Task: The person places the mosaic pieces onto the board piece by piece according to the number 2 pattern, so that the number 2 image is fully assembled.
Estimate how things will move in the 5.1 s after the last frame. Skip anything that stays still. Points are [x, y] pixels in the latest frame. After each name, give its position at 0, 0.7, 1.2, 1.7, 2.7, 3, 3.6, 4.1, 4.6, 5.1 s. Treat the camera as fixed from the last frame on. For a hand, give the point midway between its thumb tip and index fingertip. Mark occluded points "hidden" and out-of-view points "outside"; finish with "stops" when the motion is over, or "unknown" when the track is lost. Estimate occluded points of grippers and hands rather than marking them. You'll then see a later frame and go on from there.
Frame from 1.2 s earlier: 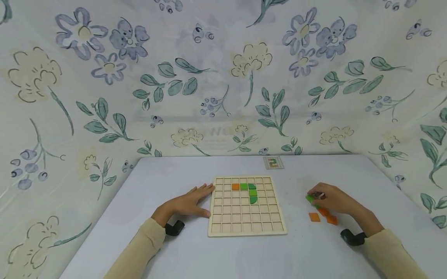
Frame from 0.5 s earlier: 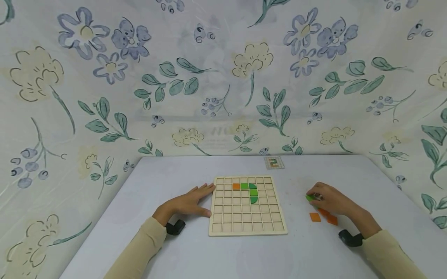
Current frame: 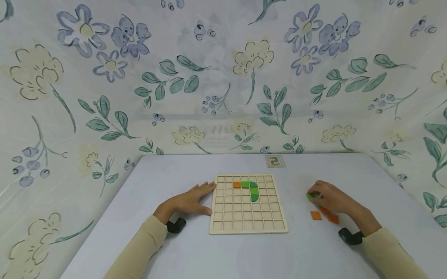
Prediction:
light green square tile: [311, 196] [309, 195] [309, 196] [305, 194] [281, 186] [271, 186] [259, 189] [251, 190] [247, 192] [245, 195]
right hand: [296, 198] [297, 197] [296, 197] [291, 194] [269, 189] [259, 187] [247, 189] [239, 192] [235, 193] [232, 197]

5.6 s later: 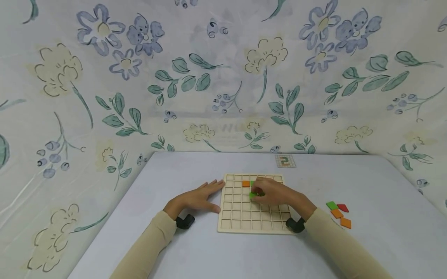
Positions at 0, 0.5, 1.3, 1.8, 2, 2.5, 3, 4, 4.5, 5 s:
right hand: [240, 197] [241, 197] [242, 199] [241, 200] [241, 199] [246, 191] [281, 193] [326, 202] [328, 205] [329, 206]

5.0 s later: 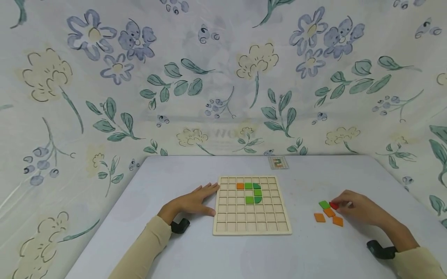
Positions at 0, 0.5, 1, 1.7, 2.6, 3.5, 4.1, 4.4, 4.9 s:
red quarter-circle tile: [335, 205] [334, 205] [334, 205] [335, 205] [335, 201] [317, 201] [298, 195] [287, 190] [268, 188]
right hand: [321, 206] [320, 207] [319, 206] [319, 207] [317, 203] [300, 203] [282, 197] [272, 193] [255, 190]

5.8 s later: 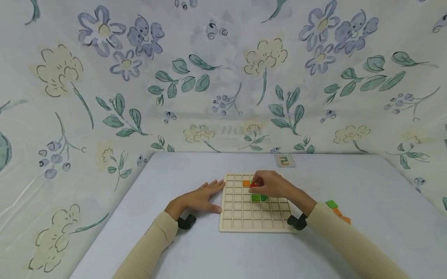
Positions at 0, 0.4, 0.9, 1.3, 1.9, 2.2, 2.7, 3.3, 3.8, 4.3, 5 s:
red quarter-circle tile: [254, 185] [249, 188] [247, 191] [247, 194] stops
right hand: [240, 188] [235, 190] [233, 194] [233, 196] [234, 197] [234, 197] [234, 198] [236, 199] [240, 195] [268, 189] [313, 196]

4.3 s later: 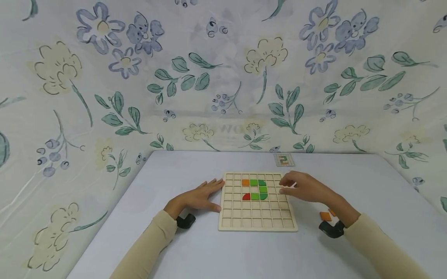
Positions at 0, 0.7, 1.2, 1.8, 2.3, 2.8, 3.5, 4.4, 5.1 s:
light green square tile: [331, 203] [331, 203] [331, 203] [330, 202] [329, 203] [330, 204] [327, 200] [317, 198] [301, 195]
right hand: [268, 188] [312, 196] [319, 201] [317, 204] [316, 204] [317, 205] [314, 200] [304, 199] [288, 195]

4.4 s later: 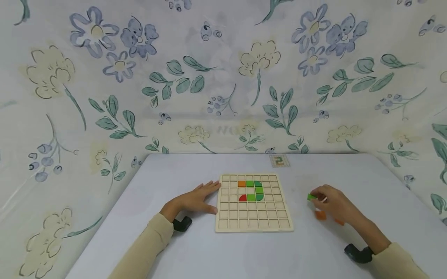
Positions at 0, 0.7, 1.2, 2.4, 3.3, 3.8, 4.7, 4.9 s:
light green square tile: [312, 198] [296, 195] [281, 193] [256, 194] [243, 196] [244, 203] [241, 206] [241, 206]
right hand: [299, 199] [283, 195] [268, 194] [243, 194] [230, 198] [231, 204] [229, 207] [229, 207]

